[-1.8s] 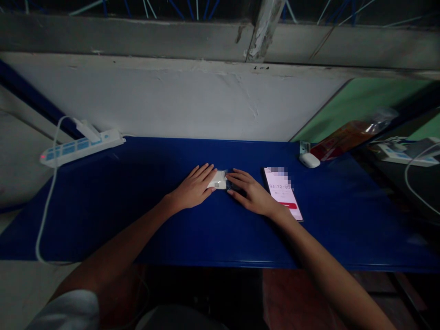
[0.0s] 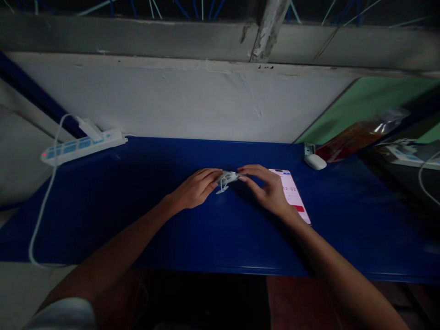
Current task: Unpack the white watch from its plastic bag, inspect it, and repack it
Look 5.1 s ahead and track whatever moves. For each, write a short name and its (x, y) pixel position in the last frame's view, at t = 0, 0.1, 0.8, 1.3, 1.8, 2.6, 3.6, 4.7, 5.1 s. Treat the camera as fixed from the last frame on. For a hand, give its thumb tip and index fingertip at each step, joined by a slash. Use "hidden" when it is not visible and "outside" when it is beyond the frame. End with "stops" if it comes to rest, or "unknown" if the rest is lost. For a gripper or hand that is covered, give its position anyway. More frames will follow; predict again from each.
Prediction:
left hand: (216, 183)/(226, 175) (215, 182)/(224, 178) (215, 201)/(218, 164) (219, 201)/(219, 168) (216, 203)/(218, 169) (210, 186)/(214, 173) (214, 197)/(214, 172) (210, 189)/(212, 162) (212, 191)/(212, 170)
right hand: (243, 179)/(237, 176) (240, 174)/(236, 170) (235, 173)/(228, 165) (231, 200)/(231, 168) (231, 202)/(232, 166) (236, 186)/(239, 186) (237, 197)/(233, 171) (240, 176)/(232, 167) (238, 190)/(235, 168)

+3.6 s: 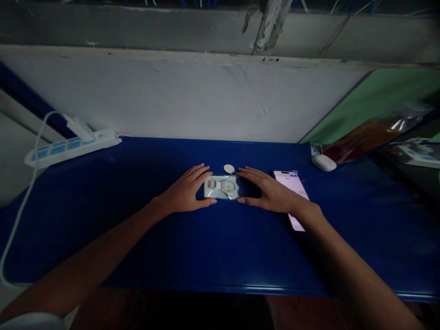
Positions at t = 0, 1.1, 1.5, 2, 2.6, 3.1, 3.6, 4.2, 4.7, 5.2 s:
left hand: (214, 203)/(214, 174) (210, 194)/(212, 163) (212, 195)/(212, 172) (212, 195)/(211, 171) (213, 194)/(213, 172) (212, 195)/(213, 173) (211, 195)/(214, 174) (207, 194)/(212, 172) (213, 194)/(218, 173) (215, 196)/(219, 178)
right hand: (240, 202)/(235, 173) (243, 179)/(234, 169) (241, 194)/(237, 170) (239, 199)/(237, 171) (230, 190)/(232, 172) (239, 184)/(228, 170) (243, 182)/(227, 175) (241, 186)/(231, 180) (236, 190)/(226, 179) (235, 192)/(230, 183)

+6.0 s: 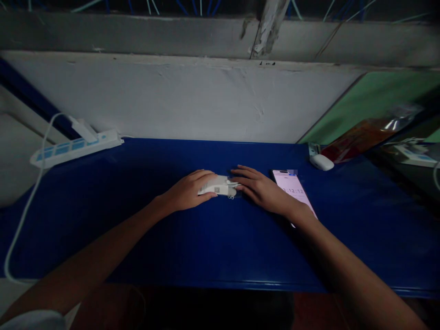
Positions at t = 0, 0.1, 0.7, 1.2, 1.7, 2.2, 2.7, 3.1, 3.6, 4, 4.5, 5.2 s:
white wristwatch: (232, 183) (237, 180) (265, 165) (226, 154) (219, 172) stops
clear plastic bag with white label: (217, 185) (217, 185) (218, 186) (206, 180) stops
left hand: (214, 194)/(220, 178) (214, 193)/(220, 177) (215, 195)/(220, 176) (226, 188)/(231, 181) (227, 181)/(237, 192) (227, 187)/(236, 198) (225, 185)/(233, 194) (226, 184)/(235, 196) (224, 180)/(233, 188) (222, 178)/(232, 184) (226, 187)/(236, 192) (225, 187)/(236, 194)
right hand: (238, 187)/(227, 181) (242, 181)/(234, 177) (272, 146)/(262, 155) (218, 136)/(209, 138) (215, 143)/(205, 153) (224, 144)/(201, 159) (226, 140)/(199, 158) (225, 141)/(200, 159) (224, 145)/(202, 153) (220, 137)/(218, 148) (212, 155)/(201, 150) (226, 142)/(199, 159)

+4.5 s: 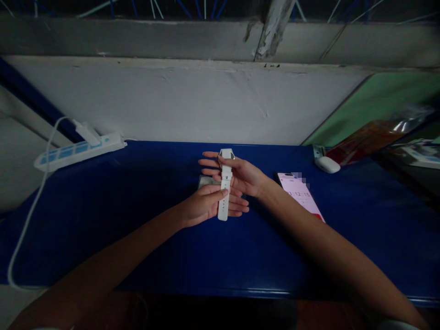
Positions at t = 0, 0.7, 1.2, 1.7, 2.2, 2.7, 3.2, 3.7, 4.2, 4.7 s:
white wristwatch: (225, 174) (225, 177) (224, 177) (224, 175) (234, 165) (220, 175) (227, 176) (226, 174) (226, 174) (215, 172)
left hand: (232, 191)/(242, 196) (230, 191)/(242, 198) (231, 192)/(241, 199) (230, 189)/(240, 195) (212, 166)/(234, 180) (231, 189)/(237, 190) (235, 190)/(239, 199) (231, 186)/(238, 195) (230, 186)/(238, 196) (214, 179)/(217, 172)
right hand: (217, 158)/(205, 154) (231, 145)/(203, 162) (231, 142)/(205, 163) (226, 149)/(207, 157) (230, 134)/(226, 149) (211, 160)/(205, 170) (228, 141)/(208, 160) (237, 136)/(207, 156) (238, 134)/(206, 153) (222, 172)/(212, 165)

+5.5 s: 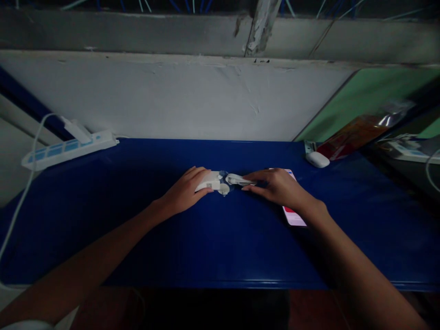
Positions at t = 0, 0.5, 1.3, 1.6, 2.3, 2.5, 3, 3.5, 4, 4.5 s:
white wristwatch: (236, 181) (227, 183) hidden hidden hidden hidden hidden hidden hidden hidden
right hand: (244, 188)/(240, 180) (230, 191)/(224, 180) (230, 203)/(224, 179) (222, 216)/(219, 181) (232, 192)/(225, 178) (225, 201)/(219, 178) (226, 197)/(217, 180) (225, 203)/(215, 180) (220, 211)/(216, 179) (218, 200)/(214, 184)

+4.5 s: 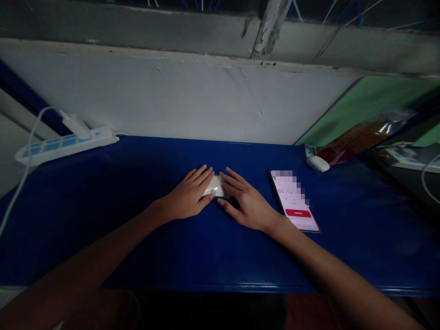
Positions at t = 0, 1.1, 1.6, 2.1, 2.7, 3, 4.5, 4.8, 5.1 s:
white wristwatch: hidden (235, 177) (225, 185) (224, 185) stops
clear plastic bag with white label: (214, 186) (230, 178) (224, 191) (222, 190) (222, 190) (222, 190) (222, 190) (222, 190) (220, 185)
left hand: (212, 194)/(216, 174) (210, 188)/(215, 169) (213, 207)/(215, 166) (214, 207)/(217, 172) (215, 208)/(216, 174) (215, 208)/(215, 173) (215, 206)/(216, 170) (215, 205)/(216, 171) (208, 192)/(214, 170)
right hand: (219, 202)/(215, 185) (248, 171)/(248, 170) (237, 180)/(232, 170) (226, 205)/(226, 172) (226, 204)/(225, 170) (229, 205)/(229, 168) unknown

